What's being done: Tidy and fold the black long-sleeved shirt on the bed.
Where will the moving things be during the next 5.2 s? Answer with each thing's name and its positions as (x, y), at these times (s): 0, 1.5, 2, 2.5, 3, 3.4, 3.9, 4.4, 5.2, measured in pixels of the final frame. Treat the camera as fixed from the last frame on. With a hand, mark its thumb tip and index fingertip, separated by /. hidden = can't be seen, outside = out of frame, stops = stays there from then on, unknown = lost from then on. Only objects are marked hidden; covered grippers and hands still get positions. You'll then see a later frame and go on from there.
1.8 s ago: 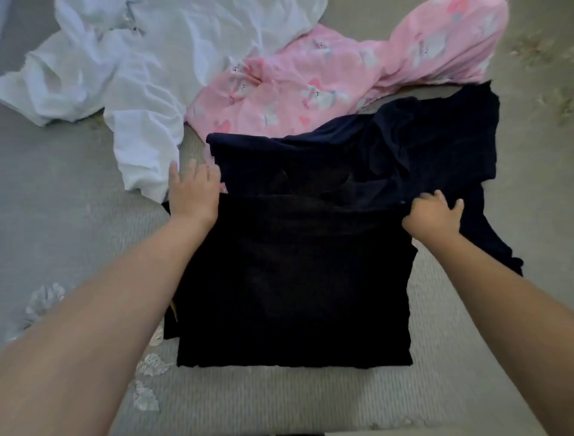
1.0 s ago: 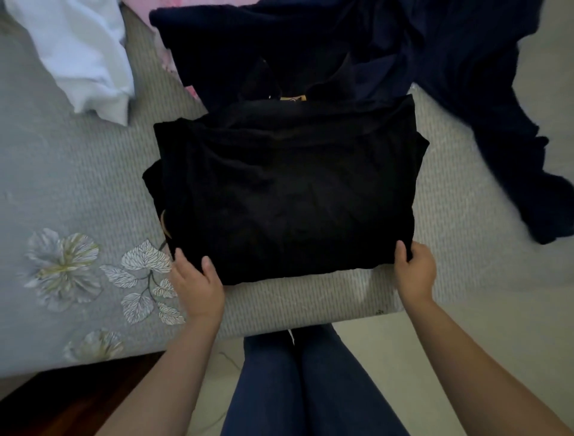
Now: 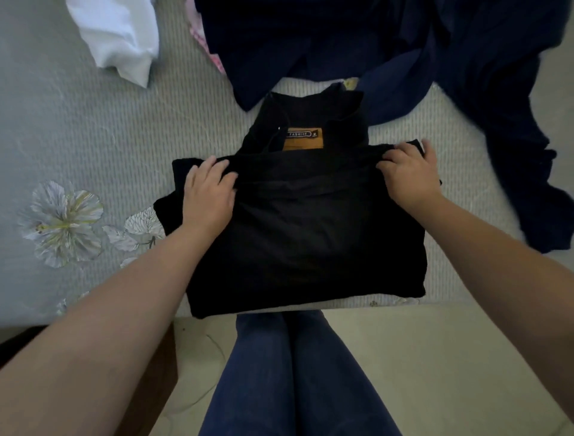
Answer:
black long-sleeved shirt: (303, 220) (360, 229) (358, 232) (330, 231) (331, 222) (376, 240) outside hidden hidden
left hand: (227, 189)/(227, 175) (472, 149)/(476, 149) (324, 189)/(313, 198) (241, 246)/(258, 232) (258, 230)/(288, 217) (348, 215)/(392, 204) unknown
right hand: (389, 170)/(382, 161) (485, 247)/(478, 248) (369, 316)/(362, 310) (271, 330)/(298, 293) (294, 294)/(314, 264) (397, 302)/(424, 263) unknown

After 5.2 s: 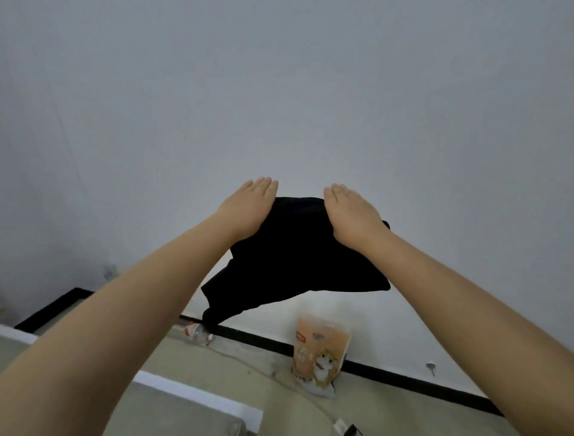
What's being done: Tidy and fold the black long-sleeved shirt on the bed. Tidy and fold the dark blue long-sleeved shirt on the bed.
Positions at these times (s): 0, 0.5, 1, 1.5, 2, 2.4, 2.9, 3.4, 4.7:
black long-sleeved shirt: (294, 252) (214, 198) (114, 211) outside outside outside outside stops
left hand: (255, 201)/(273, 172) (186, 173)/(190, 153) (89, 183)/(84, 168) outside outside outside outside outside (287, 288)/(310, 289)
right hand: (339, 216)/(326, 183) (237, 170)/(225, 154) (134, 173)/(119, 162) (27, 182)/(0, 170) outside outside outside outside (265, 321)/(276, 339)

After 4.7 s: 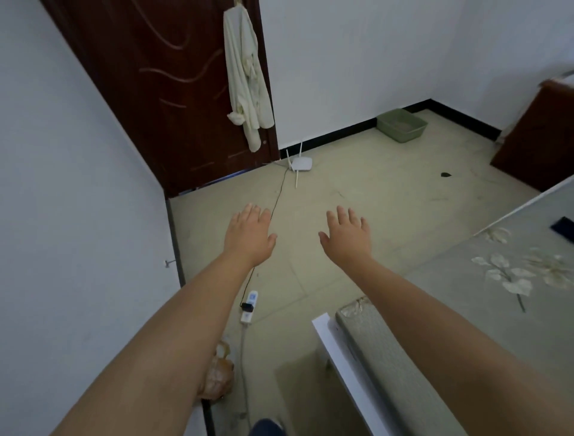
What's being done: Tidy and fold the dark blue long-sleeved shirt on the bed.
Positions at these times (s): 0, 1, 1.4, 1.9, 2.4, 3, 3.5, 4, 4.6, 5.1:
dark blue long-sleeved shirt: (564, 228) (564, 228) (564, 228) (564, 228) (564, 228) outside outside outside outside outside
left hand: (274, 231)/(266, 204) (435, 124)/(443, 115) (534, 99)/(549, 89) outside outside outside outside outside outside outside
right hand: (321, 230)/(330, 207) (469, 147)/(486, 144) (564, 126)/outside outside outside outside outside outside outside/(569, 236) outside

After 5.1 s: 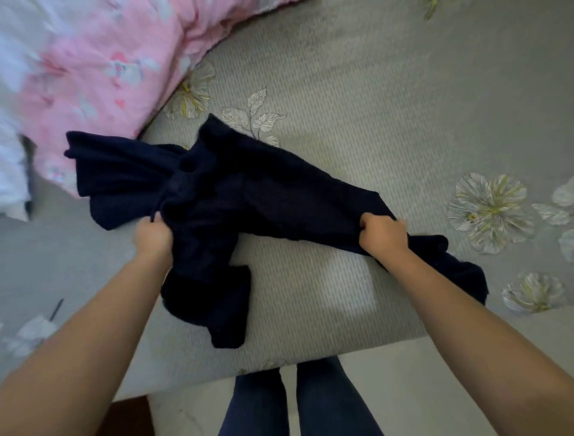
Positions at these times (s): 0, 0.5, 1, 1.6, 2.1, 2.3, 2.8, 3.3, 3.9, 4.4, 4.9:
dark blue long-sleeved shirt: (233, 193) (216, 207) (226, 230) (233, 228) (256, 256) (296, 275) (327, 274) (435, 163) hidden hidden hidden
left hand: (162, 216)/(164, 225) (161, 242)/(166, 243) (173, 286)/(176, 283) (123, 321)/(131, 312) (183, 258)/(191, 246) (279, 240)/(282, 231) (360, 228)/(356, 222) (391, 3)/(381, 8) unknown
right hand: (370, 227)/(364, 224) (273, 196)/(284, 168) (334, 233)/(321, 228) (162, 264)/(203, 261) (323, 300)/(313, 316) (389, 336)/(380, 340) (361, 324)/(362, 334) outside/(572, 139) unknown

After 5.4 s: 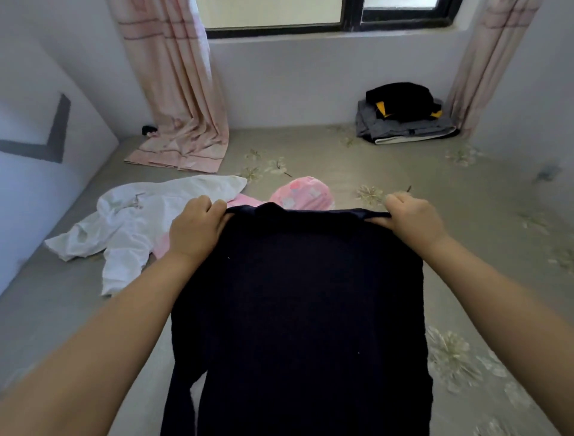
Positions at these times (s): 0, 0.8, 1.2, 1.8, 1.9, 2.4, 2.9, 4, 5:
dark blue long-sleeved shirt: (309, 324) (313, 322) (321, 312) (315, 319) (315, 319) (315, 327) (315, 335) (302, 315) (283, 306)
left hand: (230, 212)/(215, 218) (288, 317)/(281, 300) (302, 310)/(295, 294) (273, 325)/(268, 311) (259, 343)/(252, 328) (236, 411)/(231, 405) outside (164, 350)/(170, 352) (178, 281)/(181, 278)
right hand: (371, 231)/(396, 223) (364, 305)/(372, 293) (417, 267)/(421, 267) (360, 332)/(368, 318) (357, 348)/(364, 333) outside outside (265, 316)/(264, 301) (271, 313)/(277, 301)

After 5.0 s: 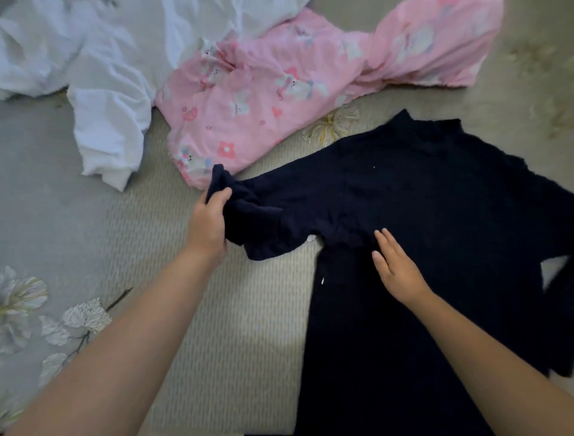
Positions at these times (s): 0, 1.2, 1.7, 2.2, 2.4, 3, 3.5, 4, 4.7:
dark blue long-sleeved shirt: (426, 265) (432, 265) (423, 253) (412, 237) (404, 249) (404, 262) (432, 274) (412, 263) (425, 256)
left hand: (229, 186)/(236, 182) (324, 234)/(333, 226) (346, 190)/(339, 184) (344, 156)/(336, 156) (371, 184)/(372, 164) (443, 238)/(435, 210) (326, 248)/(314, 226) (347, 226)/(343, 212) (436, 209)/(444, 220)
right hand: (371, 251)/(374, 229) (549, 224)/(551, 222) (514, 217)/(519, 198) (502, 195)/(506, 184) (539, 206)/(549, 196) outside (469, 245)/(453, 229) (505, 244)/(491, 222) (518, 186)/(512, 166)

